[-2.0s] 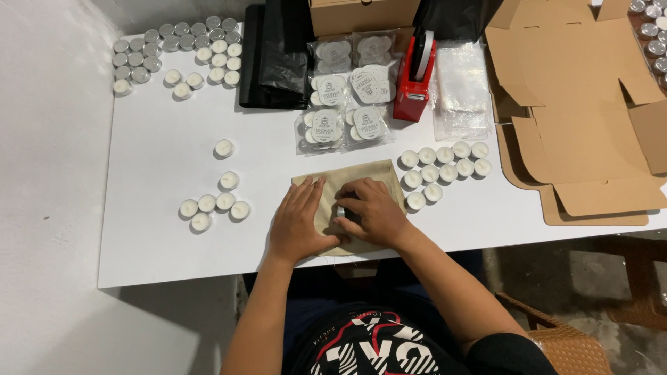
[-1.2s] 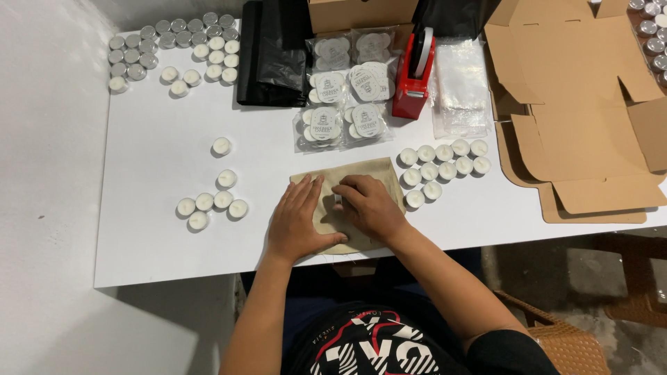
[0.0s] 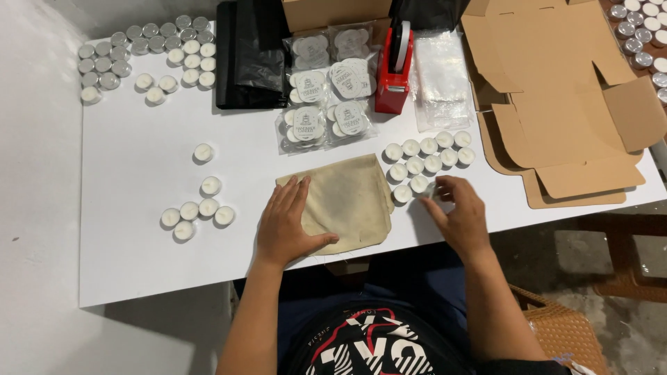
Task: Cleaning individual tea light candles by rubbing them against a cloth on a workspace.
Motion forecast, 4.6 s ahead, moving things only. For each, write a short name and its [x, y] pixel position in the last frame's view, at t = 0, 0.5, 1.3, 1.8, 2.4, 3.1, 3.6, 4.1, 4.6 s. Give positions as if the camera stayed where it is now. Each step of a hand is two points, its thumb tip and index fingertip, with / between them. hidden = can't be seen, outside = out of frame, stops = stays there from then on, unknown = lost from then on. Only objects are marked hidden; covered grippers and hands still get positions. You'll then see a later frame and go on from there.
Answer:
white tea light candle: [224, 216] [224, 216] [220, 218] [288, 217] [321, 205] [340, 202] [335, 183] [325, 186] [319, 200]
left hand: [343, 241]/[308, 180] [341, 240]/[307, 180] [238, 213]/[234, 211] [299, 213]/[295, 205] [322, 229]/[301, 191] [329, 231]/[301, 190] stops
right hand: [420, 200]/[436, 179] [434, 192]/[451, 165] [336, 231]/[330, 213] [337, 230]/[329, 211] [327, 211]/[321, 195] [339, 211]/[334, 193] [336, 194]/[332, 178] [327, 197]/[322, 180] [324, 206]/[317, 189]

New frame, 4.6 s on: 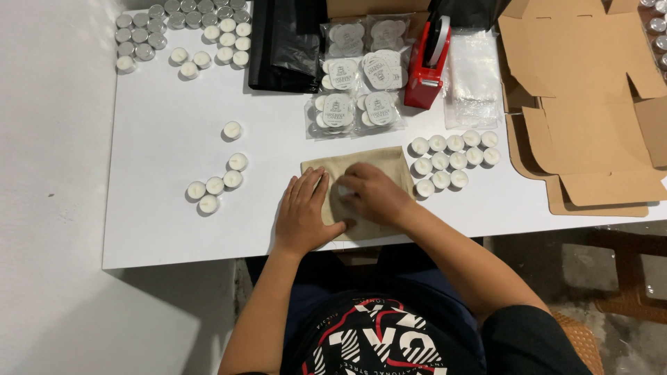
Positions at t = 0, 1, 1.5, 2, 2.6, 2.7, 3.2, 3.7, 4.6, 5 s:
white tea light candle: [345, 189] [355, 205] [366, 191] [366, 180] [341, 187] [337, 205] [356, 183] [351, 190] [349, 181] [351, 186]
left hand: [349, 224]/[327, 176] [348, 223]/[327, 176] [352, 224]/[328, 176] [354, 223]/[328, 176] [349, 225]/[318, 165] [343, 225]/[319, 165] [353, 226]/[322, 167] [355, 226]/[337, 180] [358, 224]/[338, 192] [357, 225]/[340, 190]
right hand: [347, 195]/[342, 178] [358, 207]/[350, 192] [364, 198]/[358, 184] [364, 188]/[357, 174] [346, 192]/[339, 178] [341, 207]/[332, 192] [354, 194]/[345, 176] [349, 197]/[349, 182] [351, 182]/[348, 173] [348, 194]/[347, 175]

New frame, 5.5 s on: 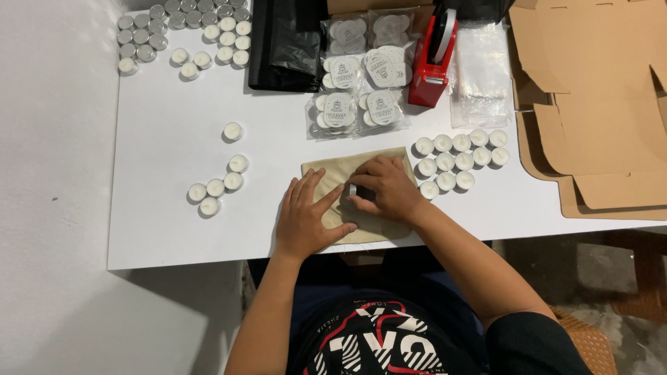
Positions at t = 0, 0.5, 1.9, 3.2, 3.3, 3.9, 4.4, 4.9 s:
white tea light candle: [352, 190] [353, 190] [349, 180] [351, 190] [352, 195] [354, 203] [495, 185] [483, 179]
right hand: [348, 197]/[352, 182] [348, 196]/[351, 178] [349, 186]/[349, 172] [345, 199]/[346, 179] [346, 203]/[348, 186] [351, 213]/[349, 195] [487, 188]/[504, 174] [486, 194]/[499, 173]

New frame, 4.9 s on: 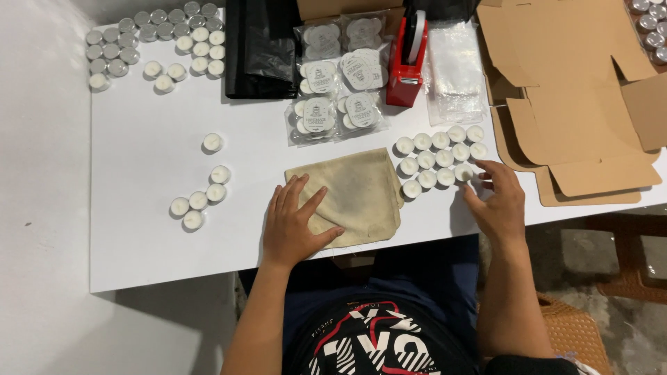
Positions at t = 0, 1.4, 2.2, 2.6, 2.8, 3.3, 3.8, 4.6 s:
white tea light candle: [220, 174] [338, 194] [346, 185] [343, 204] [338, 180] [338, 177] [337, 179] [349, 189]
left hand: [345, 231]/[326, 190] [342, 208]/[339, 177] [349, 228]/[328, 171] [343, 227]/[328, 171] [343, 229]/[326, 171] [343, 229]/[326, 171] [343, 231]/[326, 171] [349, 233]/[323, 171]
right hand: [467, 187]/[477, 165] [357, 203]/[356, 192] [346, 197]/[343, 179] [342, 210]/[340, 191] [339, 193]/[338, 175] [341, 190]/[338, 173] [341, 190]/[338, 174] [350, 203]/[346, 183]

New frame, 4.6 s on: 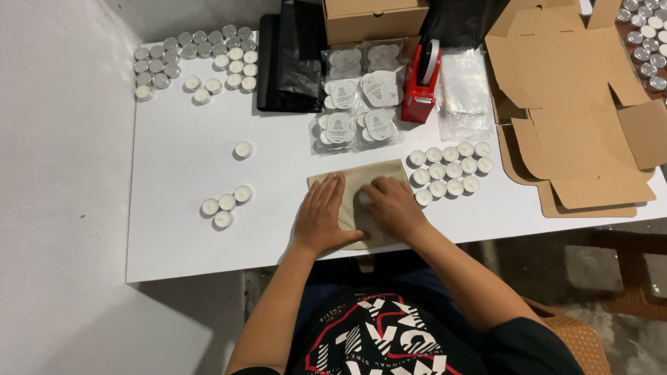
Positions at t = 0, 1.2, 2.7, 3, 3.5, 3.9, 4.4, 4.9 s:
white tea light candle: [365, 196] [349, 202] [360, 222] [348, 186] [347, 207] [351, 182] [355, 198] [349, 192]
right hand: [365, 209]/[362, 191] [351, 209]/[347, 195] [362, 227]/[360, 212] [354, 197]/[351, 186] [351, 212]/[349, 201] [356, 193]/[353, 180] [356, 208]/[353, 191] [357, 199]/[349, 190]

